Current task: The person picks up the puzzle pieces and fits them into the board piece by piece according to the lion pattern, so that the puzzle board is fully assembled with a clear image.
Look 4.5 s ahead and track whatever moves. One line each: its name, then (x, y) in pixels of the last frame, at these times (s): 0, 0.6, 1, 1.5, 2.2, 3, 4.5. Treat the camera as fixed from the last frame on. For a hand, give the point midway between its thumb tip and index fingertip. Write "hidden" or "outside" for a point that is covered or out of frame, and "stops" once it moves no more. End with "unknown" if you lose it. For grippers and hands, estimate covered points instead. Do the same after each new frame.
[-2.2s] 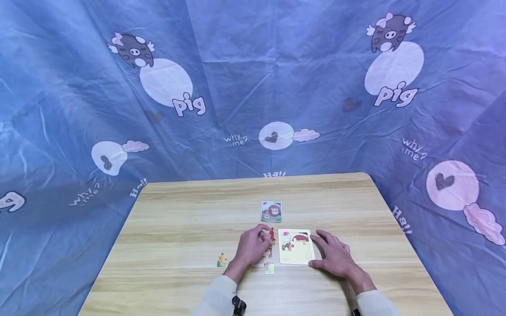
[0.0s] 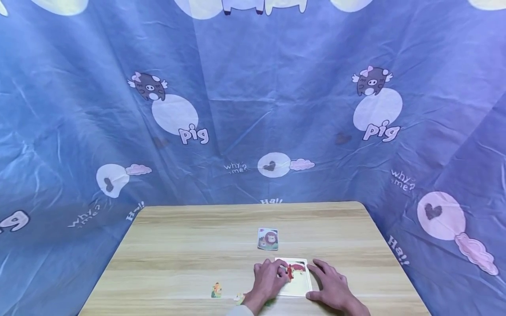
left hand: (291, 276) (293, 276) (297, 273) (301, 274) (299, 273) (296, 271) (281, 278)

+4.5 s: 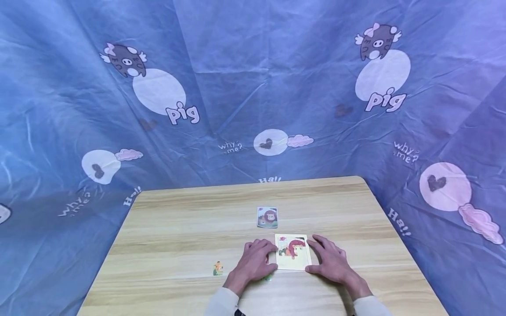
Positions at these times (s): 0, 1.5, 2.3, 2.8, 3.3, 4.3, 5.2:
lion face puzzle piece: hidden (262, 257) (260, 256) (261, 255) (266, 256) (283, 252) (294, 251)
left hand: (282, 259) (264, 258) (263, 260) (263, 257) (268, 256) (286, 253) (296, 253)

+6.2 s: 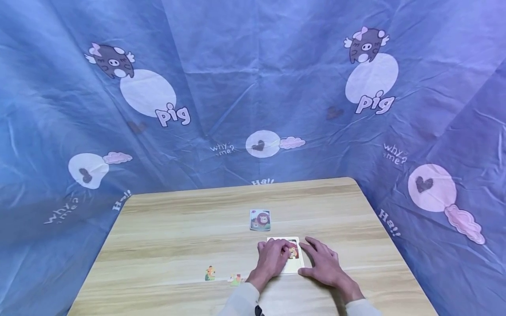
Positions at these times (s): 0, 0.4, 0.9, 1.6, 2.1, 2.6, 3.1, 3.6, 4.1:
left hand: (294, 253) (296, 253) (297, 253) (298, 253) (297, 253) (296, 257) (286, 263) (274, 268) (263, 269)

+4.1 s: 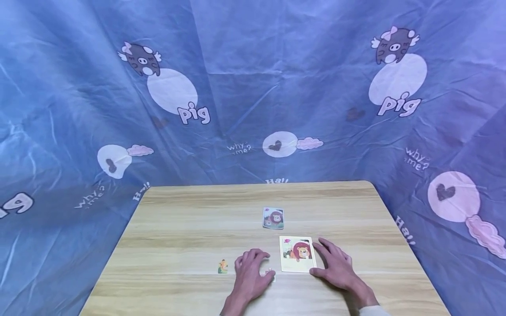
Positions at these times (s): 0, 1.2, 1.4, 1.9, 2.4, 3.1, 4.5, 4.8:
orange and green lion cub puzzle piece: (223, 266) (223, 266) (223, 266) (223, 266) (222, 273) (220, 273) (231, 270) (239, 268)
left hand: (277, 268) (245, 273) (240, 271) (228, 273) (228, 277) (226, 280) (231, 272) (240, 271)

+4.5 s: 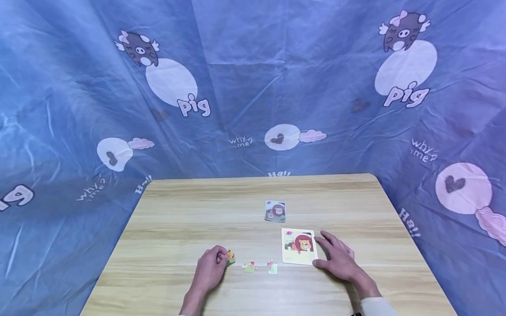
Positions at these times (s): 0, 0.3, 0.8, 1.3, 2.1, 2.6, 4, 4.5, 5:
orange and green lion cub puzzle piece: (230, 257) (237, 256) (260, 258) (278, 259) (290, 264) (291, 261) (291, 260) stops
left hand: (230, 259) (238, 258) (261, 257) (280, 259) (290, 267) (291, 264) stops
right hand: (320, 251) (320, 252) (320, 253) (321, 255) (322, 264) (322, 265) (319, 261) stops

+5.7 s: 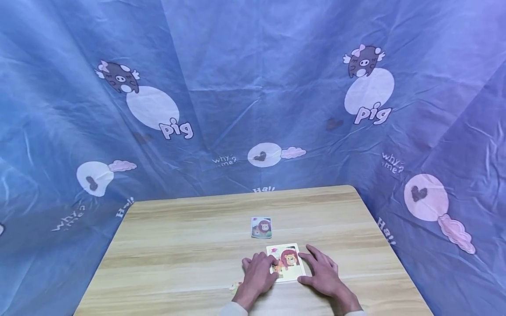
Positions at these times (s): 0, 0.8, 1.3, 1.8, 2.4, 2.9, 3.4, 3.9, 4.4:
left hand: (281, 273) (283, 275) (280, 276) (281, 277) (281, 272) (277, 271) (266, 276) (260, 280) (251, 284)

